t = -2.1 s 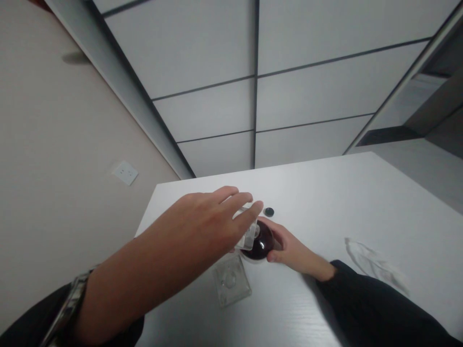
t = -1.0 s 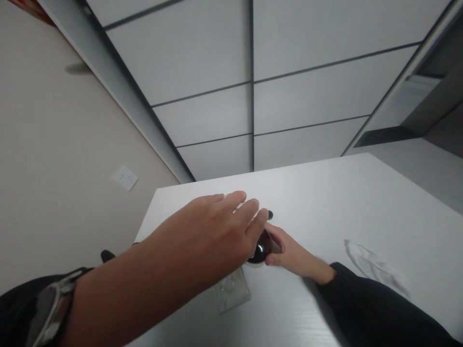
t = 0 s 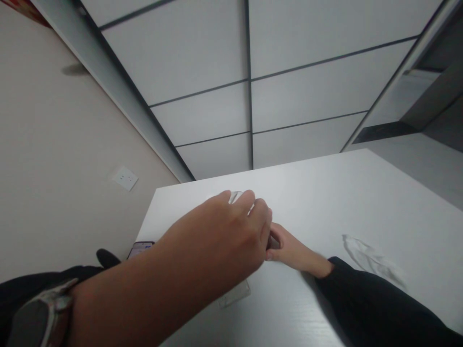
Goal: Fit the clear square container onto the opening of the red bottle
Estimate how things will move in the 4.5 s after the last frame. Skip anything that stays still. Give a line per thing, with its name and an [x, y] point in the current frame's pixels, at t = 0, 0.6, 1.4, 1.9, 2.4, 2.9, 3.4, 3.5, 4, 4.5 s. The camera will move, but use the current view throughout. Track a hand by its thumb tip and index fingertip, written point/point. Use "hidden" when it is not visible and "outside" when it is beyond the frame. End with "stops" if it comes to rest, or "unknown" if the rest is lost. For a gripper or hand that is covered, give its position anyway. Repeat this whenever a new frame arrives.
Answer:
small clear square glass bottle: [234, 207] [235, 208] [217, 232] [217, 234] [218, 231] [227, 230] [235, 230] [237, 230] [244, 230] [248, 230]
round dark red bottle: [271, 242] [274, 242] [253, 240] stops
left hand: [256, 231]/[252, 231] [255, 231]/[254, 228] [219, 248]/[208, 212] [220, 252]/[205, 220] [219, 267]/[207, 209] [230, 263]/[217, 197] [230, 257]/[232, 192] [231, 257]/[234, 190] [235, 255]/[248, 190] [243, 253]/[260, 195]

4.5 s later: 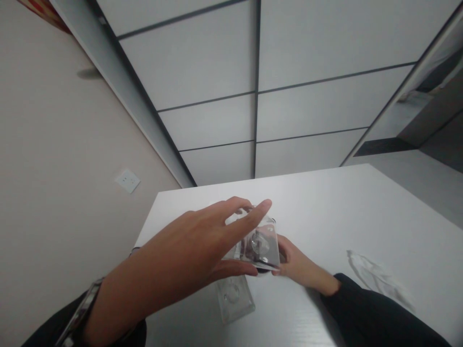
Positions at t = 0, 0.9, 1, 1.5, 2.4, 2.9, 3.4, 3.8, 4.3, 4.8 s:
small clear square glass bottle: [260, 243] [267, 242] [268, 243] [276, 243] [288, 245] [274, 243] [217, 248] [203, 267] [198, 281] [198, 281]
round dark red bottle: [263, 253] [264, 252] [265, 253] [273, 256] [269, 254] [267, 253] [259, 251] [262, 253] [266, 255] [268, 252]
left hand: [254, 268]/[273, 208] [266, 267]/[288, 216] [267, 267]/[289, 217] [262, 259]/[290, 218] [268, 259]/[297, 221] [257, 267]/[290, 215] [214, 261]/[209, 222] [195, 284]/[189, 256] [206, 316]/[189, 258] [236, 316]/[236, 275]
right hand: [272, 278]/[246, 231] [270, 277]/[247, 233] [269, 276]/[247, 236] [259, 272]/[248, 237] [260, 271]/[253, 247] [265, 275]/[248, 236] [273, 278]/[247, 234] [277, 277]/[250, 233] [282, 279]/[253, 235] [284, 276]/[256, 233]

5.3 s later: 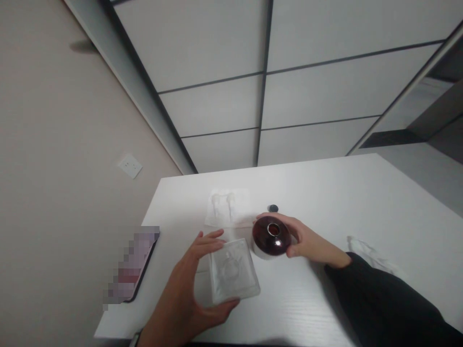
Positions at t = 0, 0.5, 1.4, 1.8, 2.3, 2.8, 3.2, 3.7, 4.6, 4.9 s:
large clear square glass bottle: [234, 271] [232, 259] [234, 247] stops
round dark red bottle: [271, 236] [268, 248] stops
left hand: [227, 288]/[223, 248] [230, 279]/[223, 243] [243, 272]/[246, 250] [244, 269]/[248, 236] [241, 273]/[243, 233] [244, 270]/[247, 232] [237, 272]/[246, 231] stops
right hand: [289, 261]/[256, 220] [286, 279]/[250, 228] [279, 279]/[249, 228] stops

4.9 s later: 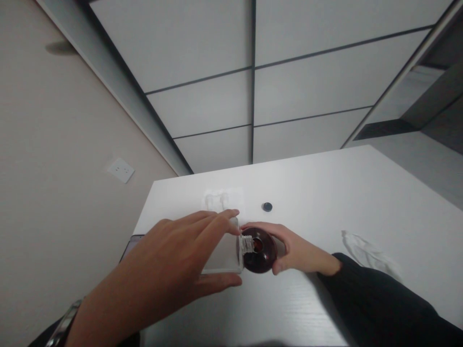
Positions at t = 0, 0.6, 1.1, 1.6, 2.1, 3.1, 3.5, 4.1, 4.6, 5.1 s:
large clear square glass bottle: [221, 250] [222, 250] [224, 250] [226, 250] [227, 250] [231, 252] [234, 253] [236, 253] [240, 253] [243, 253]
left hand: [225, 280]/[235, 234] [231, 276]/[237, 233] [232, 276]/[239, 233] [239, 269]/[241, 233] [238, 269]/[241, 233] [233, 274]/[245, 230] [230, 275]/[247, 232] [226, 277]/[248, 233] [228, 272]/[251, 231] [229, 277]/[252, 238]

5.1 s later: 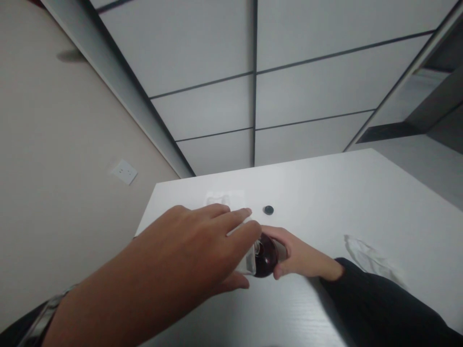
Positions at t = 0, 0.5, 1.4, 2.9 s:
large clear square glass bottle: [244, 255] [246, 253] [252, 252] [259, 252]
round dark red bottle: [265, 255] [265, 255] [269, 257] [275, 253]
left hand: [229, 279]/[253, 240] [236, 267]/[259, 236] [239, 253]/[258, 248] [258, 284]/[278, 249]

